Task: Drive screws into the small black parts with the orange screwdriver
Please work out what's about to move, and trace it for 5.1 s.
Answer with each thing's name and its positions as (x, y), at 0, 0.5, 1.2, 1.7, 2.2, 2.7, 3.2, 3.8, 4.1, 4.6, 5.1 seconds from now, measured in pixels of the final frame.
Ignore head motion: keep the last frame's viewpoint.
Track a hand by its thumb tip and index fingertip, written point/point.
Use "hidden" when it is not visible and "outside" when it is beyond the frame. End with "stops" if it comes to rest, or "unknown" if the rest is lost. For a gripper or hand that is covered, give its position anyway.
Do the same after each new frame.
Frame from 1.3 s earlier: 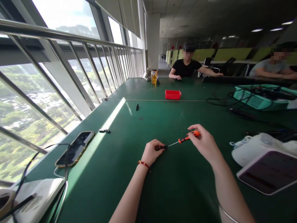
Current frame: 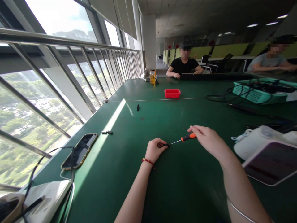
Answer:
orange and black screwdriver: (185, 139) (184, 135) (182, 135) (179, 134) (176, 135) (175, 136) (176, 144) (171, 149) (176, 133) stops
right hand: (192, 127)/(188, 132) (187, 130)/(187, 127) (181, 130)/(182, 130) (177, 132)/(179, 132) (173, 131)/(176, 134) (172, 131)/(176, 134) (173, 131)/(176, 128) (174, 152)/(174, 148) (176, 127)/(179, 129) (172, 130)/(178, 133) (171, 130)/(177, 133)

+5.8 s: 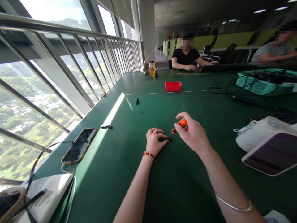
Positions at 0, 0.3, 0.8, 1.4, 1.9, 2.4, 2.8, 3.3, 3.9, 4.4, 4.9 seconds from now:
right hand: (176, 124)/(177, 121) (176, 125)/(179, 119) (176, 129)/(181, 128) (175, 125)/(179, 129) (174, 123)/(176, 125) (176, 126)/(179, 119) (174, 127)/(178, 119) (174, 122)/(178, 125) (174, 124)/(177, 128) (175, 123)/(177, 126) (171, 130)/(170, 135)

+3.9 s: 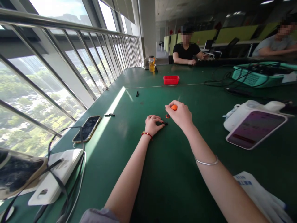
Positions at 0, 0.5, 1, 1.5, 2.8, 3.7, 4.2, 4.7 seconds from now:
orange and black screwdriver: (169, 113) (167, 116) (166, 115) (175, 116) (171, 120) (171, 120) (169, 117) (170, 120)
small black part: (162, 123) (162, 123) (162, 122) (162, 122) (167, 123) stops
left hand: (164, 125)/(163, 123) (164, 125)/(163, 123) (164, 125)/(163, 123) (166, 125)/(165, 122) (168, 124)/(171, 123) (166, 125)/(168, 124) stops
right hand: (166, 106)/(169, 111) (167, 106)/(170, 109) (163, 111)/(163, 116) (173, 122)/(172, 119) (170, 125)/(169, 122) stops

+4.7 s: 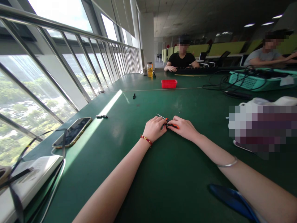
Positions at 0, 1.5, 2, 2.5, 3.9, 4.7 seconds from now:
orange and black screwdriver: (169, 121) (176, 118) (175, 119) (175, 119) (175, 119) (178, 117)
small black part: (167, 125) (163, 119) (163, 119) (135, 119) (112, 125) hidden
left hand: (164, 126)/(165, 125) (164, 123)/(165, 123) (163, 122)/(164, 121) (136, 122)/(137, 122) (112, 124)/(110, 125) unknown
right hand: (169, 127)/(168, 126) (175, 123)/(173, 122) (175, 123)/(172, 122) (175, 124)/(172, 122) (175, 124)/(172, 123) (177, 121)/(174, 115)

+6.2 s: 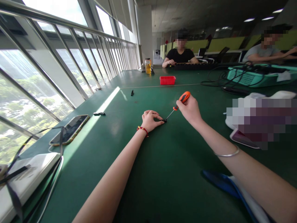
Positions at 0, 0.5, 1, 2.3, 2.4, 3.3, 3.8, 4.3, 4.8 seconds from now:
orange and black screwdriver: (178, 105) (169, 102) (172, 103) stops
right hand: (177, 102)/(180, 102) (162, 93)/(170, 102) (170, 93)/(171, 95) (171, 92)/(173, 98) (171, 95)/(172, 94) (171, 101)/(172, 95) (169, 98)/(172, 97) (170, 94)/(174, 99) (172, 93)/(173, 97)

